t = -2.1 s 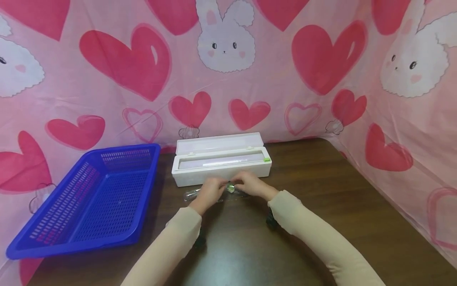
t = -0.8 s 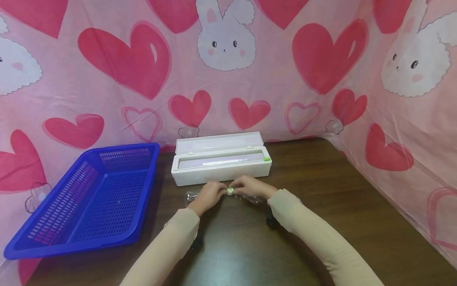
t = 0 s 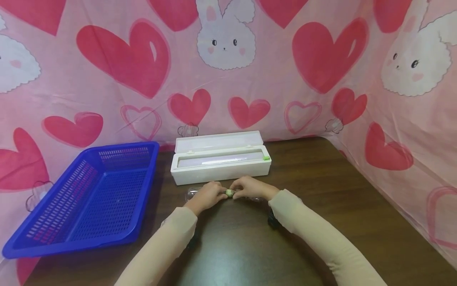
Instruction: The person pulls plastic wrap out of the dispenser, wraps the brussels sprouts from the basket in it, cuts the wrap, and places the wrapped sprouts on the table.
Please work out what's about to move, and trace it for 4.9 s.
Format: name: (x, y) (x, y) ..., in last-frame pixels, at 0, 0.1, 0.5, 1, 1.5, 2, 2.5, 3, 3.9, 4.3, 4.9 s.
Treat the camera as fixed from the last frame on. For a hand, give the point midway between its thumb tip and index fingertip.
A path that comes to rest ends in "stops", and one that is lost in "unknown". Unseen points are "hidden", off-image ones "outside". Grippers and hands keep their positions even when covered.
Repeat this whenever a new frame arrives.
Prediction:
brussels sprout in plastic wrap: (229, 193) (230, 193) (229, 194) (229, 194) (230, 196) (229, 200) (230, 203) (229, 201) (225, 203) (224, 202) (222, 201)
right hand: (231, 197) (232, 198) (232, 197) (232, 199) (234, 201) (236, 207) (233, 215) (235, 213) (231, 215) (229, 215) (224, 206)

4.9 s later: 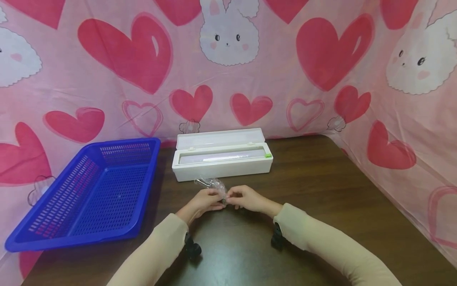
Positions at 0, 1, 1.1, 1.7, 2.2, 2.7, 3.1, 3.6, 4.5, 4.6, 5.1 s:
right hand: (226, 203) (227, 200) (227, 201) (226, 200) (228, 199) (231, 196) (230, 195) stops

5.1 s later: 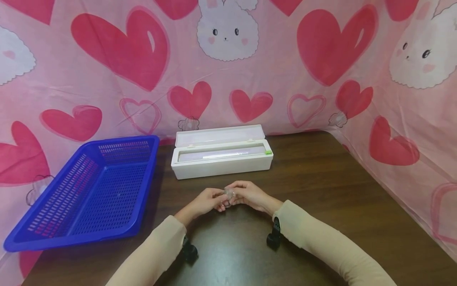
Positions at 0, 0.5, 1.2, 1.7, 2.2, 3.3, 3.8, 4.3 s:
left hand: (229, 199) (228, 199) (226, 198) (223, 196) (225, 193) (225, 190) stops

